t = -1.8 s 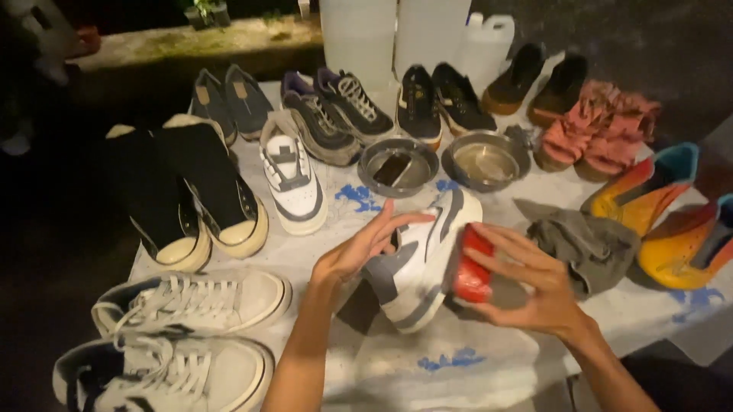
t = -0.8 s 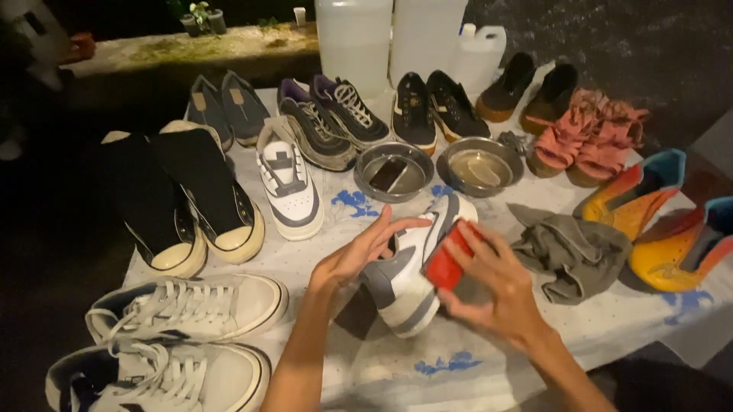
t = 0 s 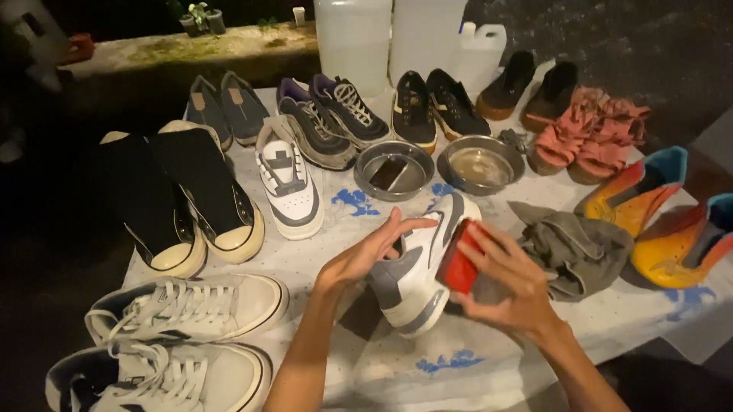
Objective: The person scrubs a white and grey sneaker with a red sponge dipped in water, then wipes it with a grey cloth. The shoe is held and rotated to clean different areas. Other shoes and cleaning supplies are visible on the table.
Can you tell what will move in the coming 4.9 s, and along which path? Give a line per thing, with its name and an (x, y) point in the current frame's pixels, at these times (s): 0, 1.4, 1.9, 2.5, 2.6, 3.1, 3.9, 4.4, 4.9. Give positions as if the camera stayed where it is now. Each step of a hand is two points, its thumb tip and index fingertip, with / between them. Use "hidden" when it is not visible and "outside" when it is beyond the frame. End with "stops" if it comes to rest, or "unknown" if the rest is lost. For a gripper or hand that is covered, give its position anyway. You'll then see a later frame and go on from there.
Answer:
red scrubbing brush (sponge): (463, 259) (450, 275) (459, 263) (446, 299) (443, 307) (427, 323) (435, 289) (446, 266) (449, 275)
left hand: (396, 209)/(441, 221) (393, 210)/(440, 224) (388, 207)/(436, 223) (383, 204)/(433, 222) (384, 202)/(433, 221) (381, 201)/(429, 221) (387, 203)/(434, 222) (392, 206)/(437, 221) (392, 207)/(438, 223)
right hand: (453, 294)/(466, 246) (444, 304)/(441, 260) (443, 302)/(446, 259) (430, 338)/(451, 287) (424, 338)/(443, 291) (447, 345)/(445, 286) (414, 310)/(421, 277) (422, 301)/(441, 255) (419, 312)/(437, 267)

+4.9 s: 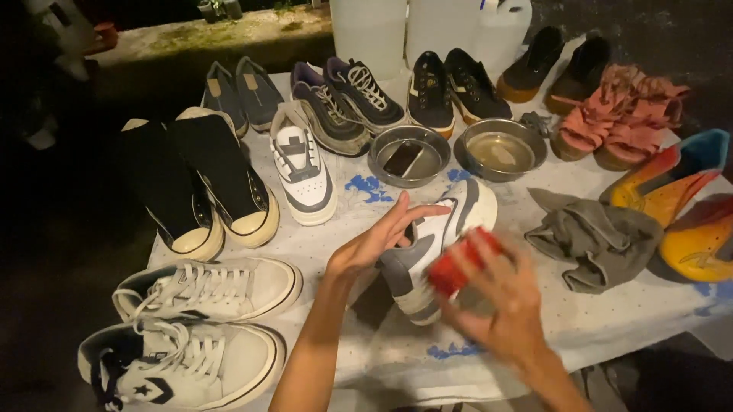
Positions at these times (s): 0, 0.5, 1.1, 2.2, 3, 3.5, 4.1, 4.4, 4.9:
red scrubbing brush (sponge): (462, 262) (444, 279) (462, 261) (476, 252) (458, 267) (447, 287) (462, 278) (458, 282) (447, 289)
left hand: (404, 191)/(451, 208) (404, 193)/(452, 209) (403, 192)/(453, 208) (406, 192)/(456, 208) (401, 192)/(455, 210) (398, 194)/(454, 210) (394, 189)/(451, 209) stops
right hand: (430, 299)/(450, 254) (421, 321)/(436, 267) (434, 302)/(450, 259) (463, 297)/(468, 245) (441, 303)/(454, 256) (428, 308)/(438, 275) (442, 305)/(465, 262) (436, 319)/(457, 272) (483, 309)/(460, 250)

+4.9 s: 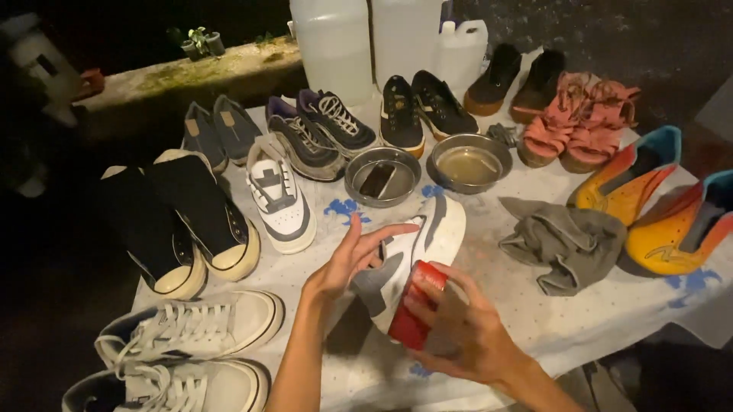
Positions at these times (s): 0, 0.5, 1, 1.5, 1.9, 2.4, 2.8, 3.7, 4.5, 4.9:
white and grey sneaker: (410, 261) (406, 267) (405, 262) (404, 264) (403, 264) (404, 261) (403, 269) (398, 272) (403, 268) (403, 263)
red scrubbing brush (sponge): (417, 306) (435, 256) (432, 264) (423, 298) (438, 283) (450, 261) (443, 272) (450, 236) (412, 294) (422, 267)
right hand: (449, 323)/(429, 266) (415, 296)/(428, 249) (426, 269)/(445, 249) (407, 332)/(411, 286) (423, 317)/(430, 273) (429, 307)/(439, 266) (428, 301)/(433, 257) (433, 272)/(430, 237) (393, 326)/(394, 291) (403, 312)/(407, 274)

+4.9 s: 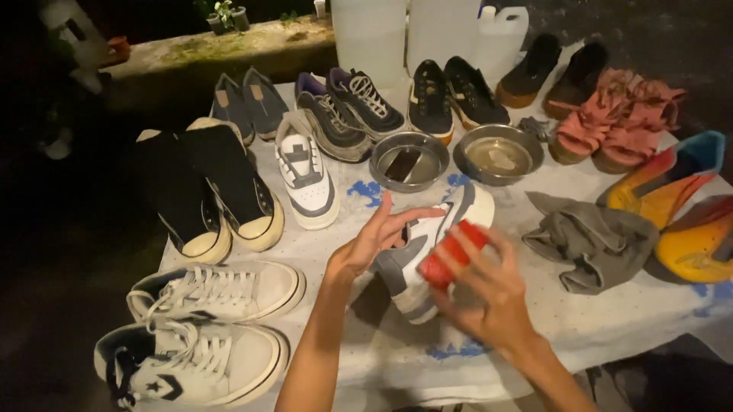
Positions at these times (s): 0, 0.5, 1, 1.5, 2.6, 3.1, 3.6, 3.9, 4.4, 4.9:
red scrubbing brush (sponge): (451, 254) (463, 248) (451, 269) (440, 291) (442, 296) (446, 297) (516, 221) (495, 155) (423, 141) (414, 167)
right hand: (427, 297)/(436, 260) (436, 294)/(444, 257) (429, 308)/(444, 261) (426, 320)/(442, 280) (428, 334)/(446, 283) (430, 316)/(443, 278) (557, 237)/(517, 204) (541, 153)/(491, 130) (416, 159)/(415, 127) (410, 185)/(401, 156)

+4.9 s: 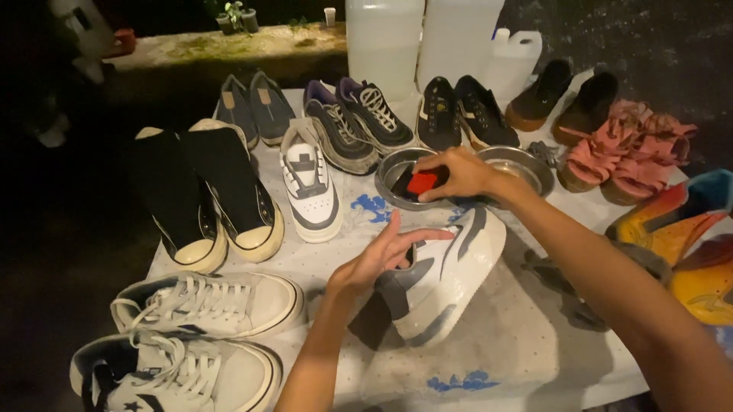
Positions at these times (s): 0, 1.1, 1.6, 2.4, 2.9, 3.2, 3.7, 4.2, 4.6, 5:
red scrubbing brush (sponge): (424, 182) (422, 183) (418, 183) (426, 131) (433, 120) (433, 120) (433, 118) (449, 93) (432, 150) (431, 141)
right hand: (418, 201)/(411, 170) (423, 202)/(415, 178) (418, 203)/(412, 180) (418, 143)/(416, 124) (424, 137)/(426, 112) (426, 135)/(428, 110) (428, 134)/(429, 111) (437, 112)/(438, 85) (422, 166)/(424, 144) (422, 159)/(421, 139)

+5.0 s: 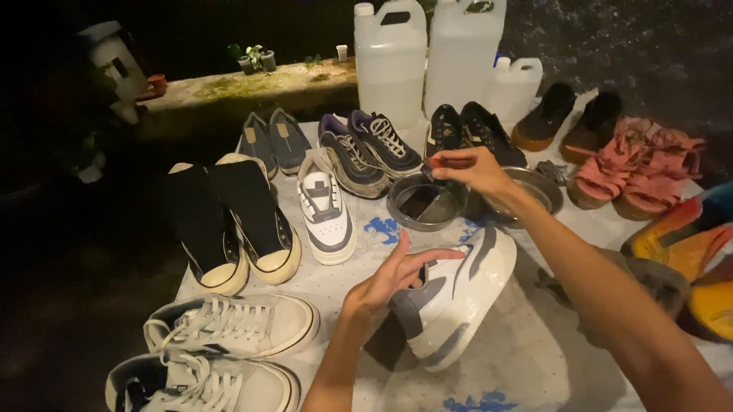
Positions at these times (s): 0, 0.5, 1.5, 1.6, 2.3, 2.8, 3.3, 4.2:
red scrubbing brush (sponge): (436, 165) (451, 78) (426, 189) (424, 183) (413, 198) (418, 194) stops
grey cloth: (628, 291) (628, 291) (628, 291) (628, 291) (628, 291) (628, 295) (631, 288) (499, 301)
left hand: (401, 226)/(463, 252) (402, 230)/(462, 254) (401, 228)/(458, 253) (398, 225)/(455, 250) (402, 227)/(463, 255) (407, 230)/(465, 254) (397, 229)/(455, 252) (389, 231)/(446, 251)
right hand: (430, 181)/(428, 163) (438, 99)/(442, 67) (422, 203)/(421, 176) (415, 203)/(416, 177) (410, 184)/(410, 168) (581, 305)/(585, 256) (614, 280)/(629, 245) (479, 294)/(472, 277)

